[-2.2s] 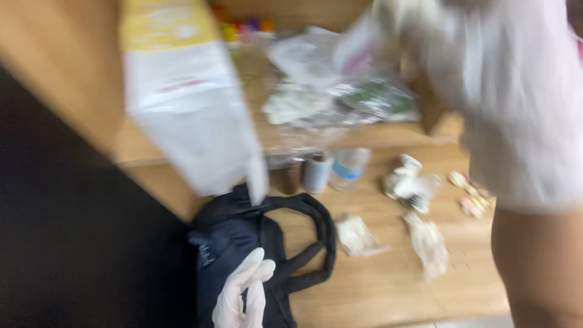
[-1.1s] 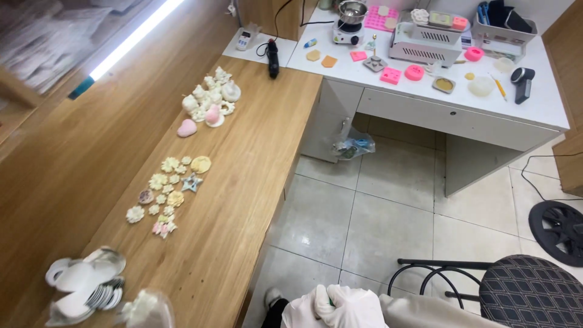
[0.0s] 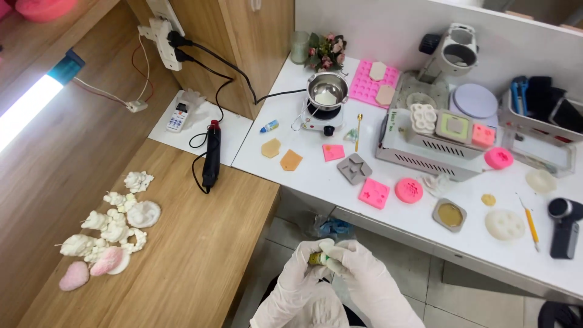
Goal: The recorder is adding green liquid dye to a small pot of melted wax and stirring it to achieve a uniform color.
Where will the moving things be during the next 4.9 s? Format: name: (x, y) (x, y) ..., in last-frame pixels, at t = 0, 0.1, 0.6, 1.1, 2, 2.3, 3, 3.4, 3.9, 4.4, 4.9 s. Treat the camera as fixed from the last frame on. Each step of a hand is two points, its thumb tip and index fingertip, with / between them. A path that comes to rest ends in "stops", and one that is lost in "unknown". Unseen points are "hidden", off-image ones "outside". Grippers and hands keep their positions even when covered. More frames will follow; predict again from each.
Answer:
small green dye bottle: (316, 260) (317, 255) (320, 263) (307, 213) (305, 205) (308, 203) (321, 181) (331, 174) (338, 176) (338, 182) (339, 183)
green bottle cap: (325, 260) (327, 256) (330, 268) (389, 255) hidden hidden hidden hidden (395, 249) stops
long gold spoon: (358, 132) (358, 132) (358, 132) (358, 132) (358, 132) (358, 132) (385, 217) (398, 220) (425, 215) (391, 202) (392, 201)
left hand: (326, 266)/(325, 245) (327, 264)/(323, 245) (326, 272)/(329, 250) (312, 221)/(312, 205) (310, 214)/(309, 194) (310, 212)/(311, 194) (319, 189)/(323, 169) (325, 178)/(335, 160) (333, 183)/(342, 164) (332, 184)/(343, 168) (331, 186)/(343, 170)
right hand: (336, 269)/(329, 255) (327, 256)/(320, 245) (337, 265)/(323, 255) (390, 259)/(389, 247) (391, 253)/(391, 250) (389, 247)/(392, 240) (379, 242)/(380, 249) (387, 237)/(388, 243) (447, 243)/(438, 227) (422, 215)/(404, 207) (427, 216)/(406, 208)

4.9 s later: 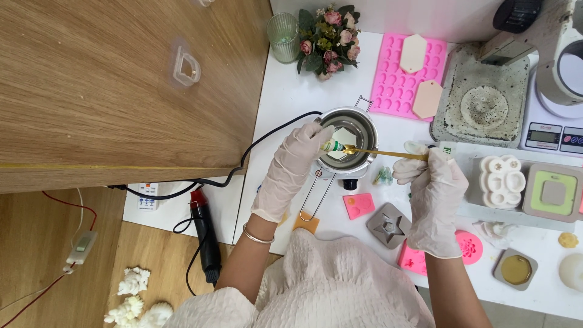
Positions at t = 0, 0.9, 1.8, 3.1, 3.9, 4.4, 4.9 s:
small green dye bottle: (332, 145) (331, 147) (327, 147) (314, 141) (276, 151) (278, 157) (274, 159)
long gold spoon: (392, 154) (392, 153) (393, 153) (389, 150) (381, 142) (386, 134) (375, 134)
left hand: (324, 150)/(332, 129) (323, 151)/(330, 130) (321, 154)/(323, 134) (307, 147)/(320, 134) (287, 161)/(279, 149) (291, 167)/(283, 147) (287, 168)/(281, 148)
right hand: (437, 150)/(412, 148) (434, 150)/(411, 147) (435, 149)/(413, 146) (441, 147)/(417, 144) (431, 130)/(408, 134) (437, 118)/(418, 128) (406, 109)/(391, 121)

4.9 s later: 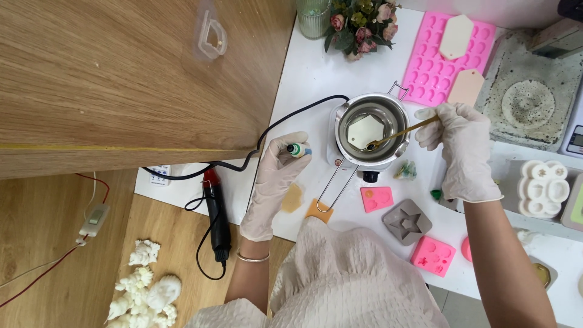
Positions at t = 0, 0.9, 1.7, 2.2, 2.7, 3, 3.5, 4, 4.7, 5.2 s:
small green dye bottle: (295, 150) (296, 151) (296, 151) (298, 151) (298, 151) (299, 152) (301, 154) (304, 157) (306, 158) (309, 155)
long gold spoon: (407, 129) (398, 127) (396, 128) (396, 126) (396, 129) (391, 131) (387, 134) (384, 137) (384, 151) (381, 150)
left hand: (309, 161)/(303, 138) (309, 162)/(302, 139) (309, 161)/(302, 141) (311, 163)/(303, 141) (310, 162)/(304, 139) (312, 161)/(305, 139) (311, 161)/(305, 140) (311, 163)/(308, 143) (309, 165)/(309, 149) (299, 168)/(289, 138)
right hand: (444, 102)/(425, 115) (430, 101)/(417, 113) (428, 104)/(411, 113) (428, 104)/(414, 112) (427, 110)/(411, 117) (417, 125)/(406, 123) (410, 132)/(400, 127) (409, 143)/(398, 130) (414, 163)/(409, 151) (402, 164)/(406, 172)

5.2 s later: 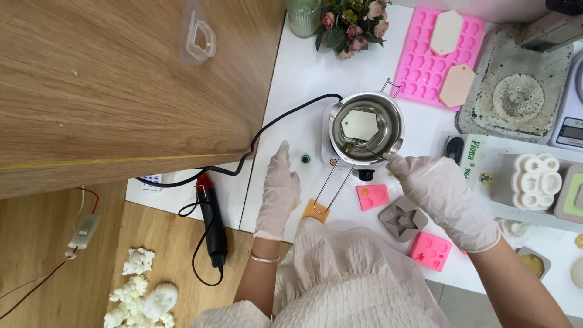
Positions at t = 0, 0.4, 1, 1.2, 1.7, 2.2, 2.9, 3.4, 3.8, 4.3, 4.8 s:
long gold spoon: (374, 153) (376, 150) (381, 151) (382, 152) (381, 150) (383, 148) (380, 148) (387, 140) (380, 149) (376, 142) (374, 138)
white hexagonal wax piece: (360, 125) (360, 125) (360, 125) (360, 125) (360, 125) (357, 124) (356, 125) (353, 127) (350, 130) (351, 134) (352, 135)
left hand: (293, 173)/(283, 143) (342, 198)/(331, 180) (346, 188)/(347, 204) (348, 187)/(348, 203) stops
right hand: (396, 167)/(399, 175) (395, 166)/(408, 174) (404, 166)/(398, 151) (406, 165)/(403, 155) (395, 165)/(396, 160) (400, 167)/(397, 151) (392, 165)/(398, 163) (400, 159)/(400, 152) (397, 169)/(393, 152) stops

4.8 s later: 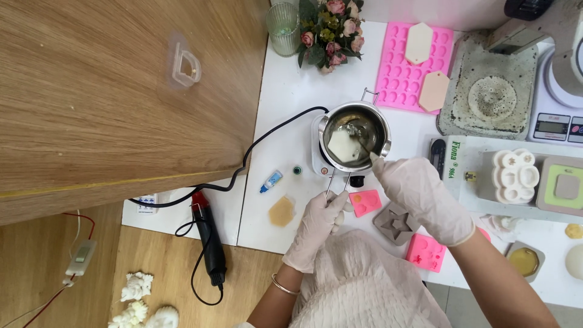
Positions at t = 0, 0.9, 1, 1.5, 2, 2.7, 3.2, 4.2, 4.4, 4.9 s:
long gold spoon: (365, 148) (376, 154) (365, 148) (375, 148) (369, 148) stops
right hand: (384, 170)/(381, 161) (393, 164)/(397, 163) (383, 167)/(384, 163) (388, 164)/(393, 161) (383, 170)/(382, 166) (387, 171)/(390, 170) (386, 167)/(391, 168) (386, 171)/(390, 170) (385, 165)/(387, 165) (384, 170)/(387, 165)

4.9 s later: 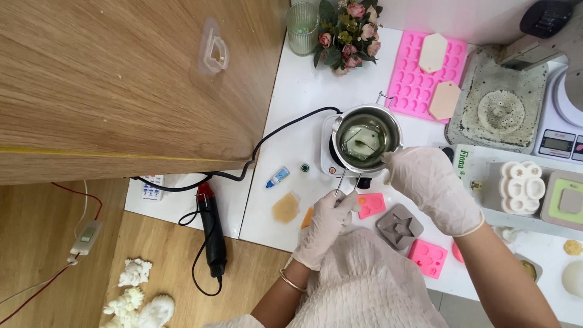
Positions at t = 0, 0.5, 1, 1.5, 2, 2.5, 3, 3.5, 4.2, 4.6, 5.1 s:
long gold spoon: (374, 150) (376, 149) (376, 148) (374, 154) (373, 155) (366, 154) (364, 156) (362, 157) (360, 154) (355, 155) (354, 156)
right hand: (390, 172)/(393, 167) (395, 168)/(397, 167) (389, 170)/(395, 166) (392, 167)/(394, 168) (388, 168)/(390, 172) (381, 184)/(382, 180) (371, 186)/(374, 183) (365, 191)/(368, 187) (364, 186)/(367, 179) (359, 184)/(362, 183) (358, 185)/(360, 184)

